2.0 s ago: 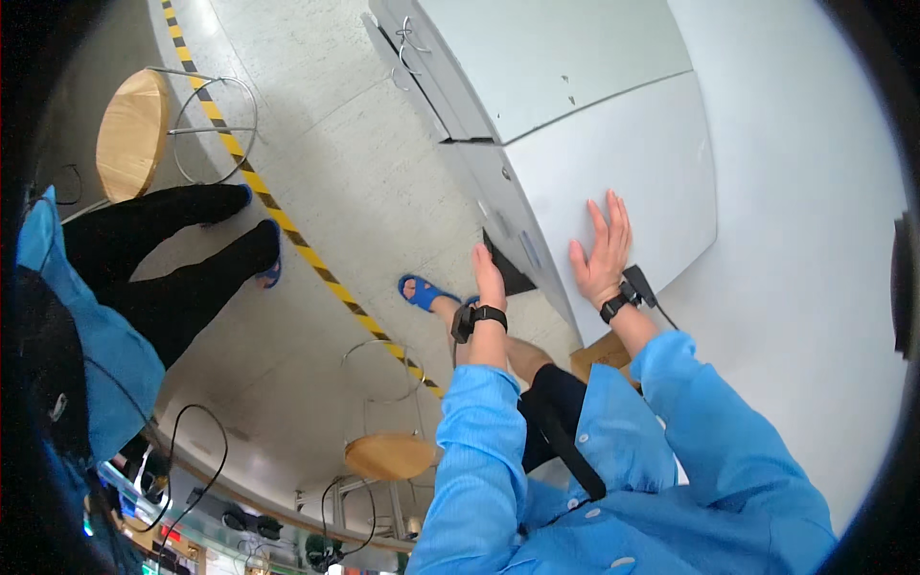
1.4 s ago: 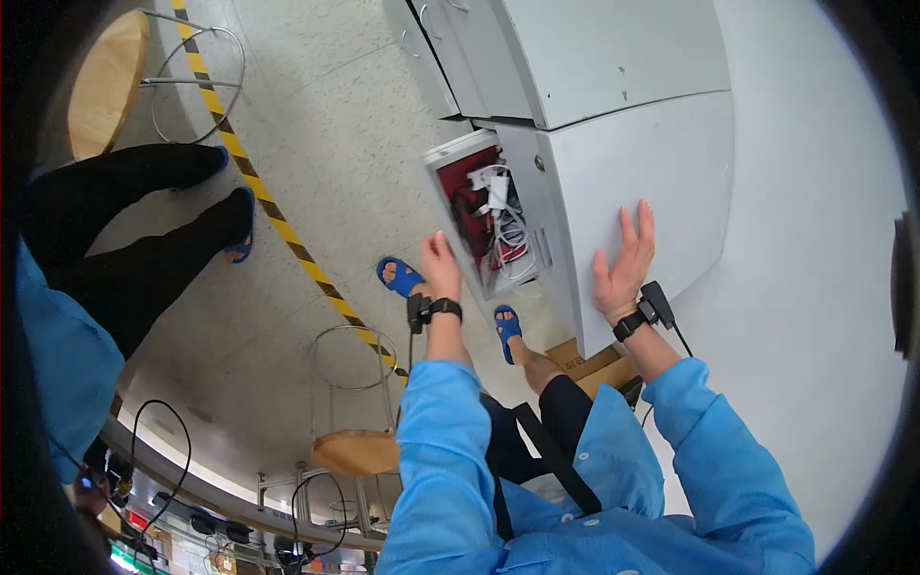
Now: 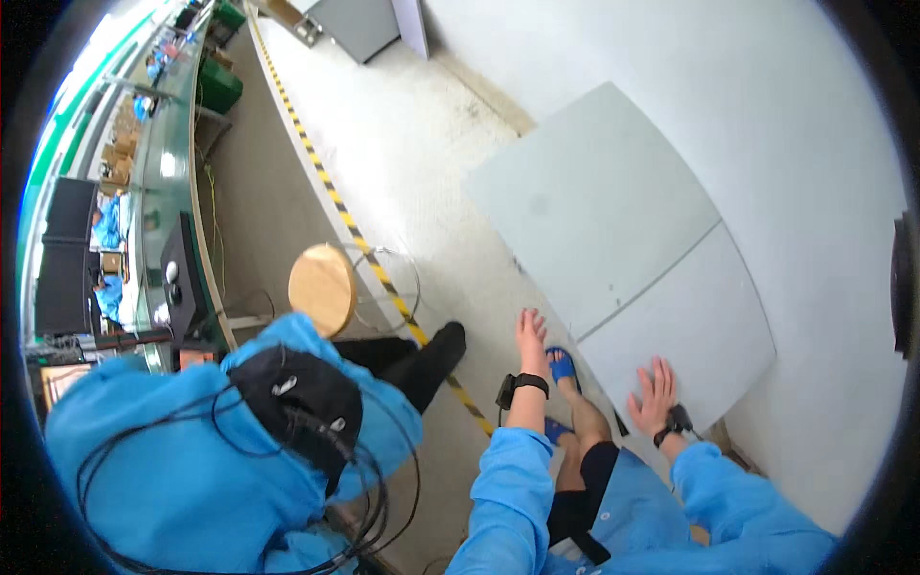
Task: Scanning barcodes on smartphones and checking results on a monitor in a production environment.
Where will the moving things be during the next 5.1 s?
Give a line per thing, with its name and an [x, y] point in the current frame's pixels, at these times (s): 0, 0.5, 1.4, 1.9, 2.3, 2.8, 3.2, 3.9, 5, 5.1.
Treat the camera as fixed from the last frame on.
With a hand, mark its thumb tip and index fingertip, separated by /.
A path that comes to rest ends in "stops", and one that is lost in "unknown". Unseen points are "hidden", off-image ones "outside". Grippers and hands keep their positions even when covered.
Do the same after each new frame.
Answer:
gray drawer with lock and keys: hidden hidden [482, 285] [494, 267] [510, 256] stops
gray drawer with white cables: hidden hidden hidden hidden [508, 263] [492, 278] [503, 275] [507, 263] stops
gray drawer with yellow sheets: hidden hidden hidden hidden hidden hidden hidden [522, 268] [500, 280] [500, 280]
left hand: [527, 313]/[529, 308] [507, 280]/[519, 279] [487, 322]/[495, 320] [514, 299]/[516, 293] [520, 278]/[524, 279] [484, 294]/[496, 296] [503, 286]/[515, 291] [523, 276]/[530, 281] [488, 289]/[490, 292] [498, 286]/[501, 288]
right hand: [634, 397]/[642, 368] [634, 402]/[643, 375] [542, 236]/[550, 207] [525, 248]/[533, 219] [532, 245]/[539, 215] unknown

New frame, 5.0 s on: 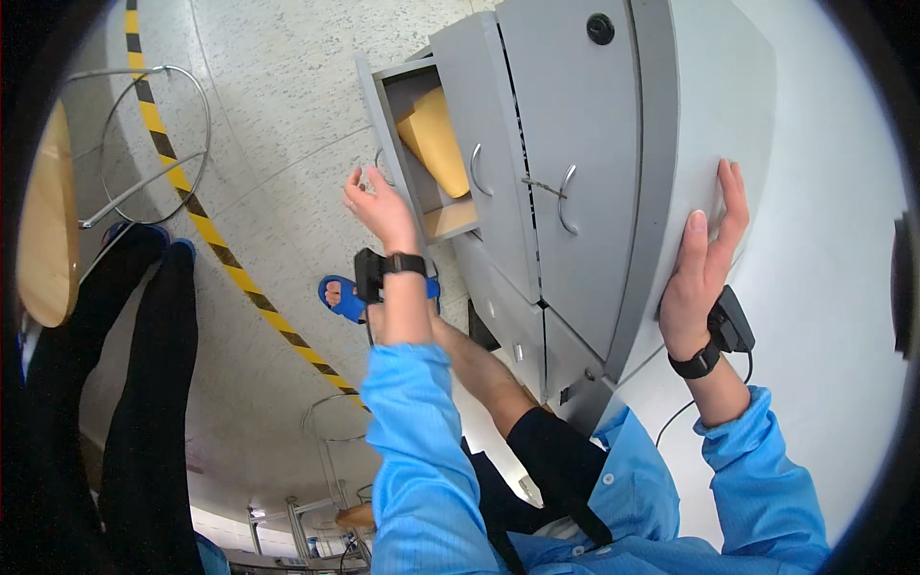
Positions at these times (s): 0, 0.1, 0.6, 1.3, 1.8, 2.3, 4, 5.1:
gray drawer with yellow sheets: [400, 155] [400, 155] [400, 155] [400, 155] [400, 155] [391, 139] [400, 148] [400, 148]
bunch of yellow sheets: [434, 141] [434, 141] [442, 132] [439, 135] [433, 140] [433, 140] [438, 144] [437, 107]
left hand: [372, 167]/[369, 172] [409, 174]/[408, 176] [461, 159]/[454, 158] [454, 164]/[434, 169] [449, 194]/[448, 185] [354, 439]/[359, 436] [368, 441]/[373, 433] [387, 443]/[393, 436]
right hand: [696, 216]/[725, 165] [696, 216]/[725, 166] [711, 222]/[729, 170] [706, 224]/[729, 173] [694, 217]/[722, 169] [393, 170]/[405, 168] [423, 107]/[427, 104] [416, 122]/[425, 99]

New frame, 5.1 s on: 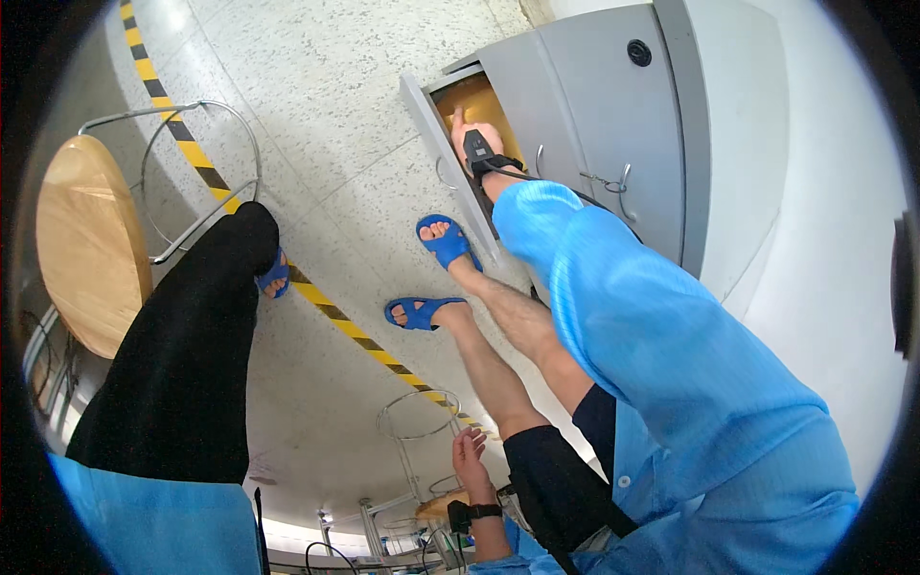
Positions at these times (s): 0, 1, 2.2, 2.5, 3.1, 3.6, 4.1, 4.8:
gray drawer with yellow sheets: [450, 161] [450, 161] [491, 130] [493, 129] [495, 120] hidden hidden hidden
bunch of yellow sheets: [477, 115] [443, 230] [421, 393] [421, 425] [431, 436] [512, 559] [489, 568] [507, 573]
left hand: [465, 437]/[470, 431] [441, 393]/[456, 368] [429, 437]/[431, 434] [442, 458]/[439, 449] [463, 470]/[451, 464] [533, 569]/[518, 557] [513, 562]/[506, 557] [532, 566]/[529, 562]
right hand: [460, 132]/[464, 109] [460, 319]/[453, 300] [522, 210]/[530, 202] [515, 189]/[508, 162] [492, 200]/[490, 186] [537, 557]/[524, 540] outside/[468, 574] outside

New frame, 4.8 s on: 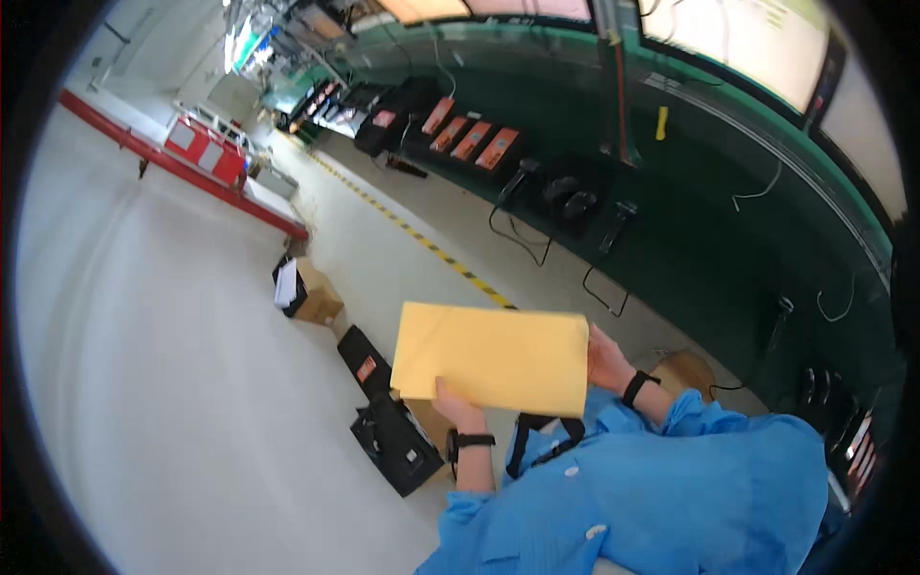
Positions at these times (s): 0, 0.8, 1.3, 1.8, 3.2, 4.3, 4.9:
bunch of yellow sheets: [492, 358] [541, 109] [552, 138] stops
white USB cable: hidden [438, 43] [438, 43] [457, 37] [459, 45] [432, 40] [421, 21]
black barcode scanner: [410, 121] [410, 121] [410, 121] [410, 121] [420, 136] [422, 141] [420, 152]
left hand: [441, 378]/[441, 368] [396, 236]/[405, 239] [398, 201]/[401, 205] [440, 131]/[431, 114] [418, 148]/[413, 149] [420, 153]/[423, 158] [416, 163]/[416, 166]
right hand: [590, 327]/[564, 333] [556, 145]/[561, 144] [505, 139]/[511, 138] [444, 113]/[450, 118] [469, 134]/[475, 134] [471, 132]/[478, 127] [565, 219]/[580, 214]

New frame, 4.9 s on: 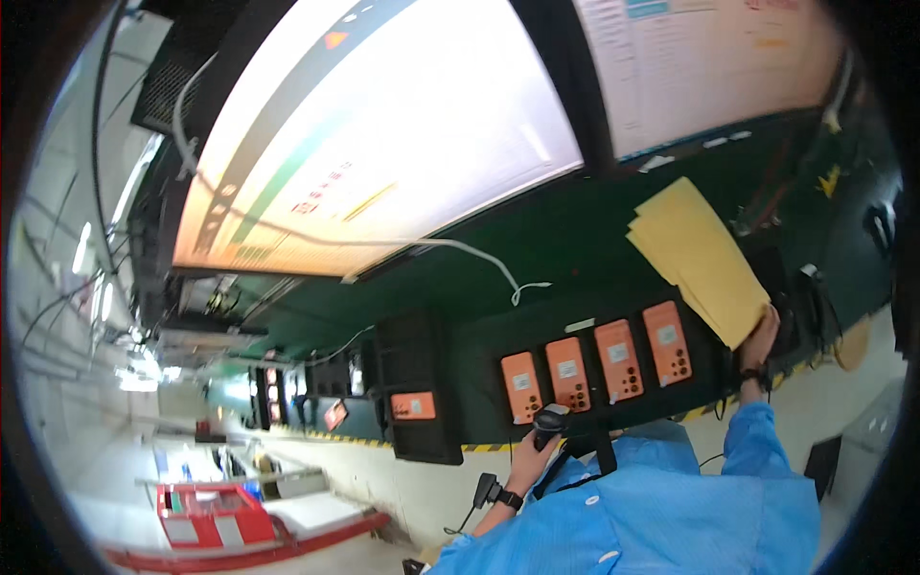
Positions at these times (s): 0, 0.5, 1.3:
black barcode scanner: [548, 424] [547, 428] [518, 425]
black computer mouse: [768, 319] [761, 320] [754, 336]
left hand: [557, 438]/[546, 435] [556, 442]/[546, 440] [531, 436]/[523, 436]

